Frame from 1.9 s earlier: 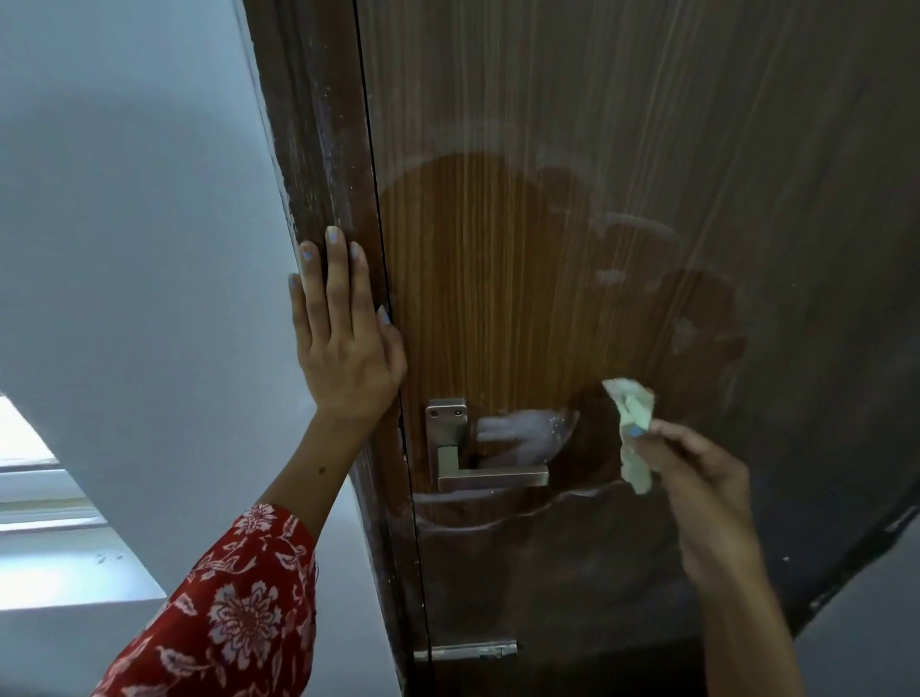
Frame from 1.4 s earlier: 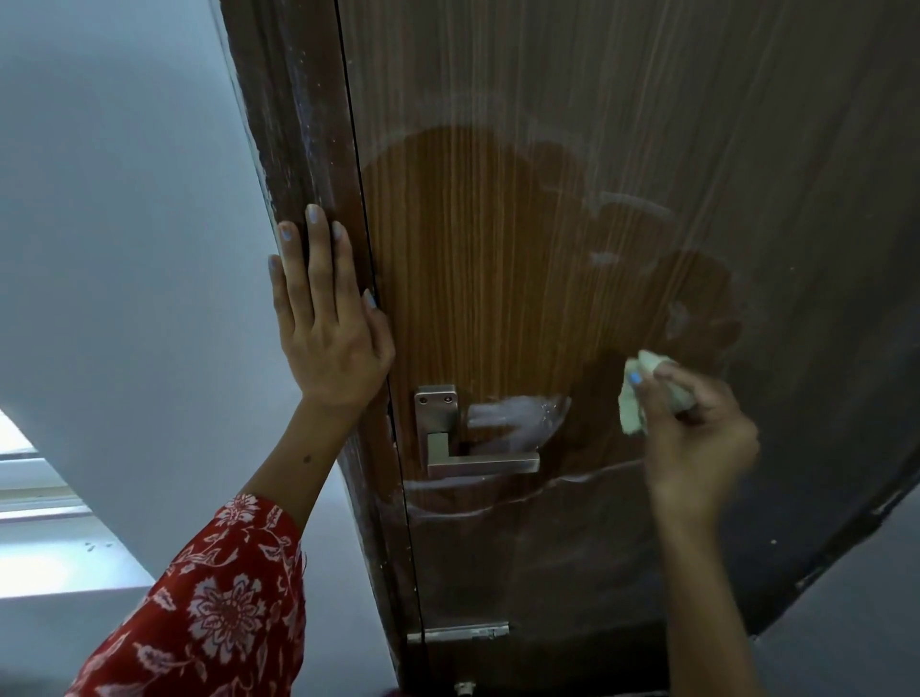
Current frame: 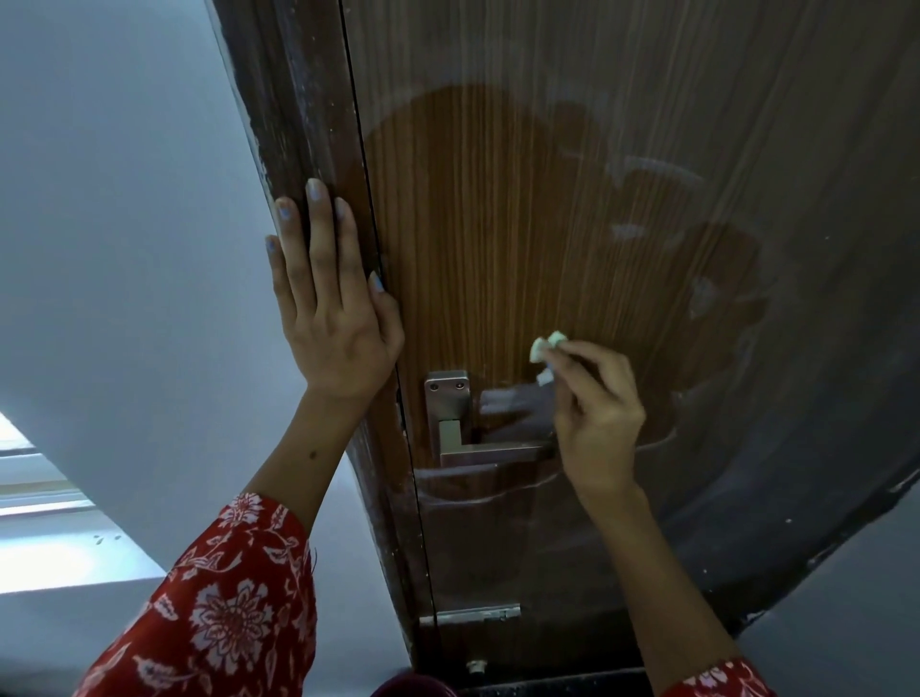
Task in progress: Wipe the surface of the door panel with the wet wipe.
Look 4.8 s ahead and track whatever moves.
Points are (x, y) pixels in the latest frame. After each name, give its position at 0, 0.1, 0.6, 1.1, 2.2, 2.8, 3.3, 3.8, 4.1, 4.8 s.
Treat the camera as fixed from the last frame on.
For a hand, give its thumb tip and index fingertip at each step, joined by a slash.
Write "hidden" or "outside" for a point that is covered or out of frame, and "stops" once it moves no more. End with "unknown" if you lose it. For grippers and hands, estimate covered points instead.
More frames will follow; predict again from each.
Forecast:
pale green wet wipe: (548, 354) (532, 336) (486, 394) (549, 378) (589, 404) (553, 401) (499, 417) (548, 423) (550, 409) (541, 436)
right hand: (561, 367)/(552, 340) (542, 356)/(536, 328) (501, 419)/(491, 412) (565, 397)/(550, 375) (567, 451)/(583, 412) (523, 458)/(545, 405) (492, 479)/(491, 430) (523, 489)/(540, 430) (525, 477)/(541, 413) (522, 527)/(531, 449)

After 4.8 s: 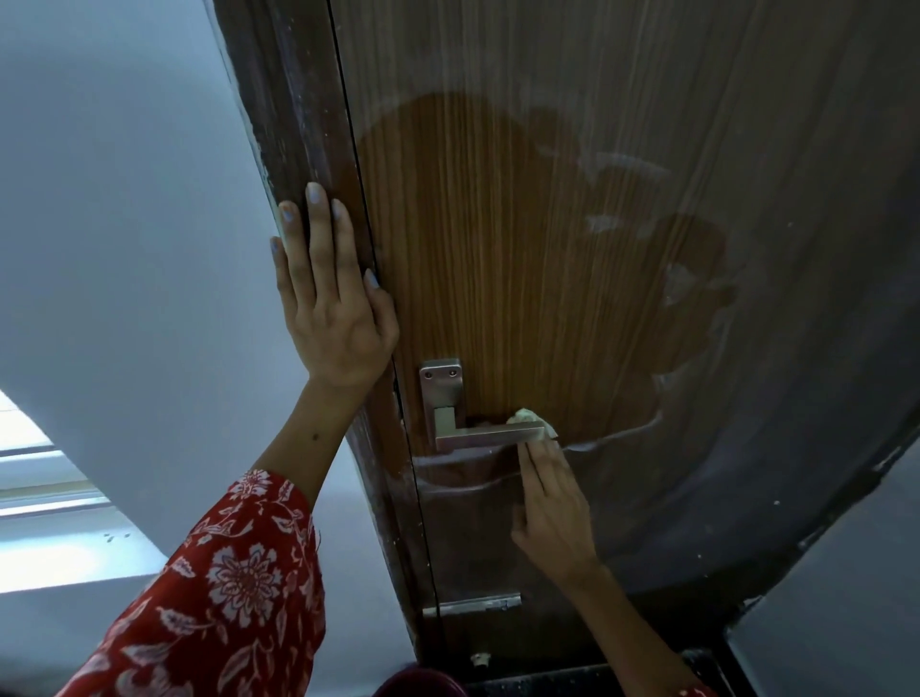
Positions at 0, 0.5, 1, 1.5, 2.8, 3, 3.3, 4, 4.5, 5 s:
pale green wet wipe: (533, 423) (536, 413) (501, 441) (512, 448) (449, 463) (468, 457) (451, 462) (405, 439) (462, 494) (479, 486)
left hand: (357, 262)/(324, 204) (349, 302)/(334, 241) (355, 310)/(339, 250) (349, 308)/(338, 252) (354, 319)/(341, 262) stops
right hand: (518, 510)/(523, 435) (507, 504)/(525, 434) (485, 516)/(480, 445) (491, 529)/(498, 452) (439, 545)/(441, 469) (436, 538)/(454, 465) (418, 539)/(438, 468) (380, 498)/(394, 449) (423, 573)/(445, 503) (426, 555)/(465, 488)

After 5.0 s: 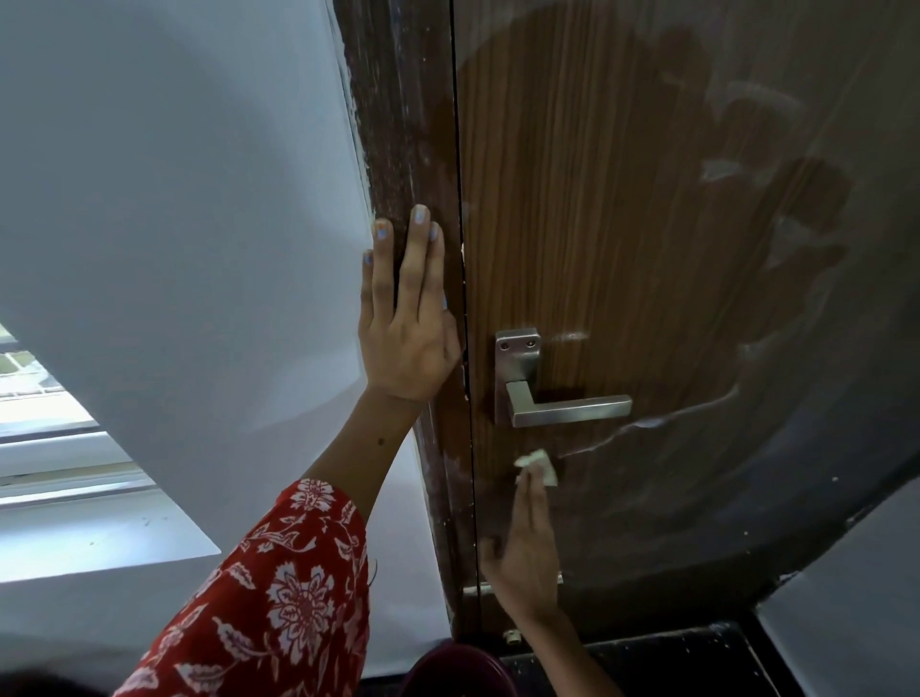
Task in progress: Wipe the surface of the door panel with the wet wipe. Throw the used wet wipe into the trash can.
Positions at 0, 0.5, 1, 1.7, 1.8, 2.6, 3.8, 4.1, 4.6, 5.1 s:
pale green wet wipe: (538, 466) (620, 433) (661, 408) (703, 409) (732, 394) (764, 178) (518, 45) (471, 142) (461, 609) outside
left hand: (421, 288)/(417, 222) (426, 285)/(421, 222) (423, 286)/(416, 221) (421, 229)/(376, 165) (414, 210)/(367, 141) (407, 222)/(351, 166) (410, 225)/(365, 162) (406, 237)/(361, 171) (411, 691)/(424, 667) outside
right hand: (484, 536)/(525, 468) (543, 482)/(611, 433) (586, 459)/(653, 413) (627, 424)/(696, 397) (660, 406)/(726, 388) (649, 274)/(750, 189) (508, 182)/(519, 54) (479, 226)/(459, 160) (474, 625)/(462, 616) outside

